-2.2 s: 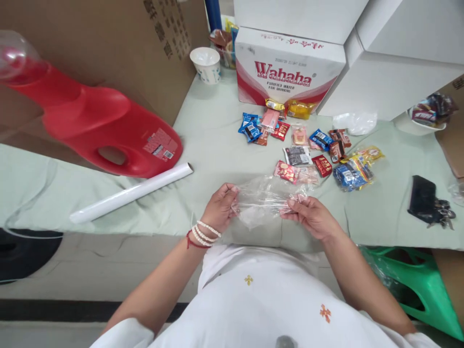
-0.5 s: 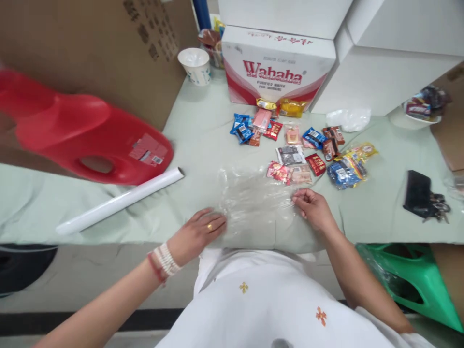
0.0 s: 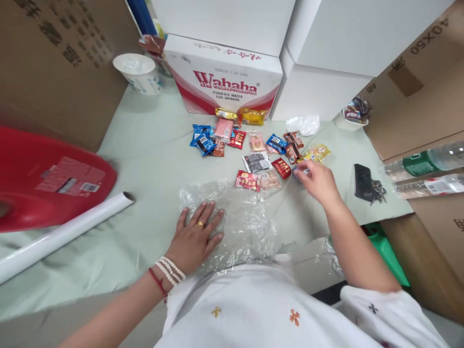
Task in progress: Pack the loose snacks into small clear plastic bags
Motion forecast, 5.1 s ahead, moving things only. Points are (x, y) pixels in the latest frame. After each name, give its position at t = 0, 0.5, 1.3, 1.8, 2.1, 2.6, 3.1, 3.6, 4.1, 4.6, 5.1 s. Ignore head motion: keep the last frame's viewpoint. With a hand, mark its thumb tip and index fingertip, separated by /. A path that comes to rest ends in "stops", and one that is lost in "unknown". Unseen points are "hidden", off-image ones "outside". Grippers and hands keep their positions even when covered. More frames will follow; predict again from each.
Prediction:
clear plastic bag: (236, 220) (231, 222) (231, 222) (229, 217) (225, 204) (230, 204) (227, 209) (222, 218) (234, 211) (228, 207) (348, 180)
brown and dark red snack packets: (287, 161) (285, 164) (219, 220) (226, 217) (226, 217) (231, 211) (223, 211) (221, 216) (224, 210) (228, 207) (348, 180)
left hand: (220, 233)/(227, 214) (217, 242)/(222, 220) (200, 242)/(198, 213) (180, 269)/(192, 266) (183, 217)/(186, 216) (212, 227)/(224, 213) (219, 229)/(231, 225) (199, 229)/(195, 238) (225, 216)/(232, 210) (226, 212)/(220, 202) (225, 222)/(229, 215)
right hand: (293, 173)/(292, 169) (282, 166)/(290, 163) (227, 227)/(215, 211) (263, 249)/(258, 251) (256, 198)/(255, 201) (219, 185)/(217, 172) (236, 222)/(219, 224) (233, 222)/(215, 231) (245, 212)/(239, 207) (238, 208)/(231, 210) (361, 181)/(353, 181)

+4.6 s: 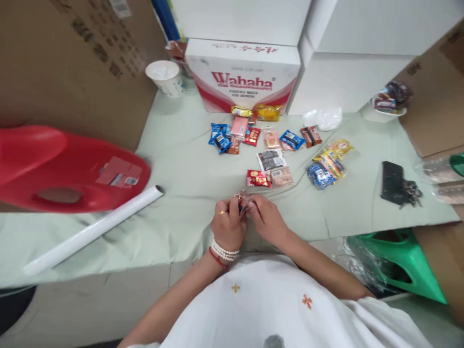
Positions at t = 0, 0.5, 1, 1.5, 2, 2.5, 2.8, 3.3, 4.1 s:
clear plastic bag: (243, 202) (373, 181) (369, 150) stops
brown and dark red snack packets: (242, 202) (373, 181) (369, 150) stops
clear plastic bag: hidden hidden hidden hidden (313, 117) (308, 123) (254, 190) (260, 194) (252, 192)
left hand: (241, 206)/(235, 197) (239, 216)/(244, 209) (249, 218)/(253, 218) (212, 239)/(215, 234) (208, 236)/(210, 234) (199, 245)/(198, 242) (257, 201)/(248, 199) (257, 203)/(258, 205) (238, 195)/(239, 199)
right hand: (251, 204)/(245, 205) (389, 183)/(379, 182) (323, 165)/(335, 149) (335, 130)/(332, 130) (324, 118)/(320, 118) (306, 128)/(305, 134) (259, 198)/(262, 198) (261, 203)/(264, 193) (266, 184)/(265, 185)

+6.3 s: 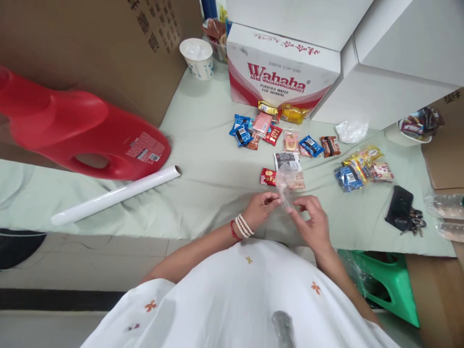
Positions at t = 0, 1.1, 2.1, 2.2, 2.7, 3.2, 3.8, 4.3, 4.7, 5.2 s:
clear plastic bag: (285, 189) (292, 207) (274, 214) (268, 212) (241, 201) (249, 205) (243, 208) stops
red and pale pink biscuit packets: (281, 179) (281, 179) (281, 179) (281, 179) (281, 179) (281, 179) (271, 174) (294, 180) (314, 176) (241, 206)
left hand: (285, 201)/(281, 204) (278, 203)/(271, 195) (259, 187)/(264, 189) (251, 186)/(257, 189) (212, 182)/(222, 185) (234, 217)/(239, 194) (220, 234)/(224, 203) (220, 231)/(225, 200) (230, 229)/(232, 194) (225, 230)/(225, 196)
right hand: (290, 207)/(293, 205) (291, 198)/(291, 201) (287, 199)/(287, 194) (289, 197)/(284, 195) (272, 199)/(276, 198) (281, 203)/(286, 202) (271, 179)/(270, 173) (293, 190)/(288, 171) (311, 184)/(310, 168) (246, 215)/(237, 195)

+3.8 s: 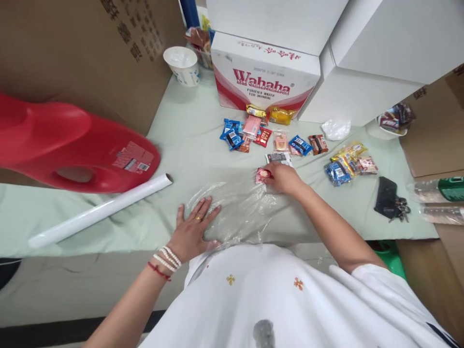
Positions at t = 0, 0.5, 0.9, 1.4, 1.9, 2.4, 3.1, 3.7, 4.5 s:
clear plastic bag: (236, 208) (236, 208) (236, 208) (236, 208) (235, 211) (228, 201) (232, 200) (237, 199) (227, 209)
red and pale pink biscuit packets: (265, 175) (287, 179) (306, 174) (237, 209) (241, 209) (240, 201) (238, 210) (241, 209) (232, 210)
left hand: (218, 239)/(220, 207) (217, 237)/(221, 205) (227, 233)/(227, 198) (222, 235)/(220, 200) (219, 236)/(221, 228) (207, 215)/(212, 212) (219, 207)/(221, 209) (226, 198)/(215, 184) (210, 211)/(216, 213)
right hand: (265, 180)/(263, 174) (287, 189)/(281, 170) (304, 182)/(302, 166) (243, 217)/(232, 198) (270, 229)/(263, 230) (255, 199)/(254, 202) (238, 208)/(235, 207) (245, 196)/(248, 200) (243, 219)/(229, 219)

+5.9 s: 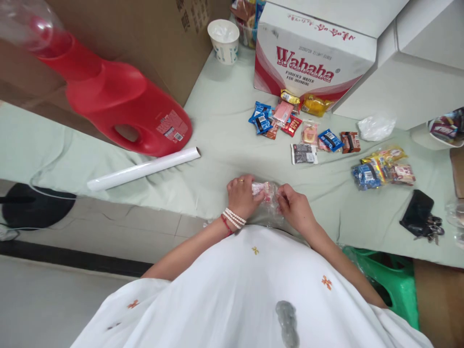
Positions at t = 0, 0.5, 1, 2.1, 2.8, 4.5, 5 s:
clear plastic bag: (267, 196) (271, 185) (268, 182) (264, 183) (292, 186) (393, 168) (393, 168)
red and pale pink biscuit packets: (262, 191) (256, 184) (257, 182) (258, 184) (293, 186) (393, 168) (393, 168)
left hand: (261, 191)/(255, 182) (256, 184)/(249, 175) (256, 184)/(247, 173) (257, 185)/(246, 168) (290, 215)/(309, 190) (224, 59)/(228, 62) (224, 66)/(227, 46)
right hand: (280, 196)/(276, 196) (300, 186)/(295, 181) (284, 183)/(285, 177) (280, 190)/(279, 183) (308, 194)/(304, 188) unknown

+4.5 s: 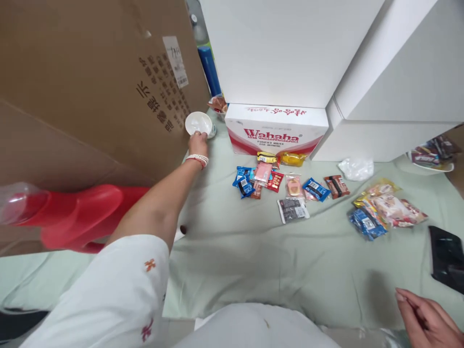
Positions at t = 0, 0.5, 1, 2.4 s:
white paper cup: (200, 126) (206, 125) (208, 131) (273, 234)
wad of folded plastic bags: (199, 124) (205, 120) (207, 129) (347, 166)
left hand: (205, 141)/(210, 141) (207, 145)/(207, 131) (209, 145)/(215, 145) (258, 255)/(268, 252)

